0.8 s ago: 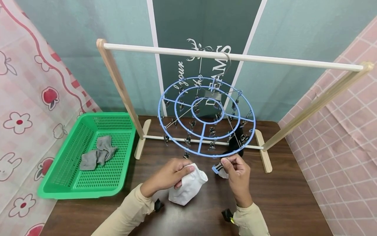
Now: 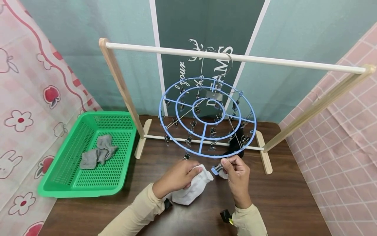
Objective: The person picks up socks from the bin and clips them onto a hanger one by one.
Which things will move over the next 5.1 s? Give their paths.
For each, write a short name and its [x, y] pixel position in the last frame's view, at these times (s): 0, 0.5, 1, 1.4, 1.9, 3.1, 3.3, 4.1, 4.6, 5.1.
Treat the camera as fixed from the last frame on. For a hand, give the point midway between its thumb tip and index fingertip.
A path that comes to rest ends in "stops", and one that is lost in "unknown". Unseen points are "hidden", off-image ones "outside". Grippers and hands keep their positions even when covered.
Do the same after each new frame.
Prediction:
white sock: [193, 187] [197, 186] [197, 183] [196, 184] [194, 188] [192, 184] [192, 182] [201, 179] [206, 177] [207, 179]
left hand: [203, 175] [207, 174] [210, 173] [211, 171] [212, 171] [210, 173] [210, 174] [206, 178] [200, 177] [193, 176]
right hand: [228, 164] [224, 165] [220, 167] [220, 168] [220, 168] [215, 165] [215, 163] [219, 165] [224, 164] [226, 164]

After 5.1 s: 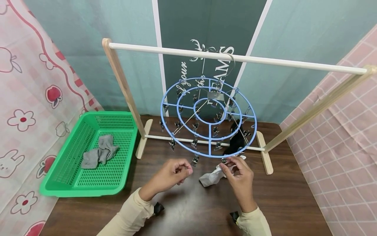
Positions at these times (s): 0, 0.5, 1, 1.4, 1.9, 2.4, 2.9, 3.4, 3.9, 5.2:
white sock: [211, 178] [219, 172] stops
left hand: [195, 176] [181, 170] [162, 160] [147, 153] [133, 143] [119, 138] [109, 136] [99, 133] [95, 134] [103, 137]
right hand: [228, 164] [231, 162] [237, 160] [239, 159] [243, 158] [246, 157] [248, 158] [248, 158] [250, 158] [252, 158]

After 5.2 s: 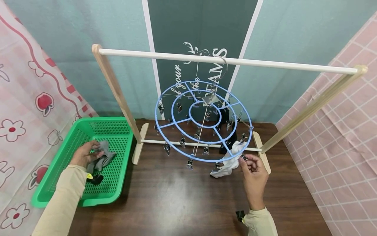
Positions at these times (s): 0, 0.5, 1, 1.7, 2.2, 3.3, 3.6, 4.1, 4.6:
gray sock: [105, 153] [105, 154] [105, 154] [107, 154] [111, 151] [119, 146] [119, 147] [120, 144] [122, 155]
left hand: [98, 143] [101, 144] [107, 146] [106, 145] [106, 141] [113, 142] [118, 139] [118, 137] [121, 146]
right hand: [249, 159] [248, 159] [248, 159] [246, 158] [241, 166] [215, 172] stops

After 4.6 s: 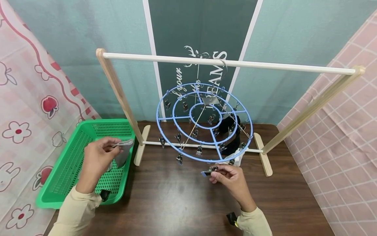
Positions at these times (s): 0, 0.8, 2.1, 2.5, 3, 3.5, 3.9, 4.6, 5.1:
gray sock: [123, 151] [142, 169] [174, 182] [179, 182] [185, 182] [190, 182] stops
left hand: [123, 146] [140, 161] [175, 175] [180, 175] [189, 175] [196, 174] stops
right hand: [217, 173] [217, 174] [214, 177] [214, 175] [215, 174] [212, 175] [210, 175] stops

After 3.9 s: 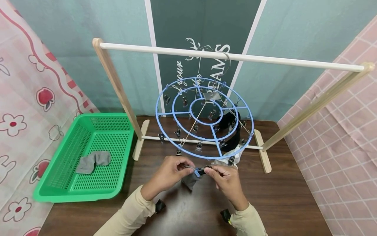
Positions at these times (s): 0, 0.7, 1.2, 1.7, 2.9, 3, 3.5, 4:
gray sock: [190, 180] [189, 180] [188, 181] [189, 181] [198, 179] [199, 180] [204, 176] [206, 175]
left hand: [198, 171] [197, 172] [198, 172] [199, 172] [178, 171] [172, 170] [146, 157] [129, 148]
right hand: [210, 172] [208, 173] [208, 174] [209, 175] [213, 172] [214, 172] [217, 168] [222, 166]

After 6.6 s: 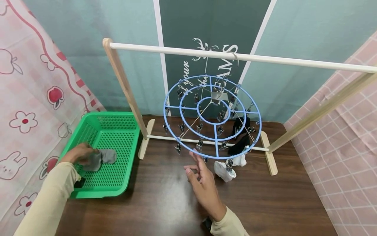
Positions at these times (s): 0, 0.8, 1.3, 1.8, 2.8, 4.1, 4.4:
gray sock: [99, 159] [102, 158] [105, 157] [108, 157] [119, 147] [122, 154] [131, 165]
left hand: [96, 155] [97, 161] [98, 162] [102, 155] [115, 143] [128, 145] [138, 152]
right hand: [192, 161] [181, 154] [179, 161] [181, 161] [182, 165] [188, 169] [189, 169]

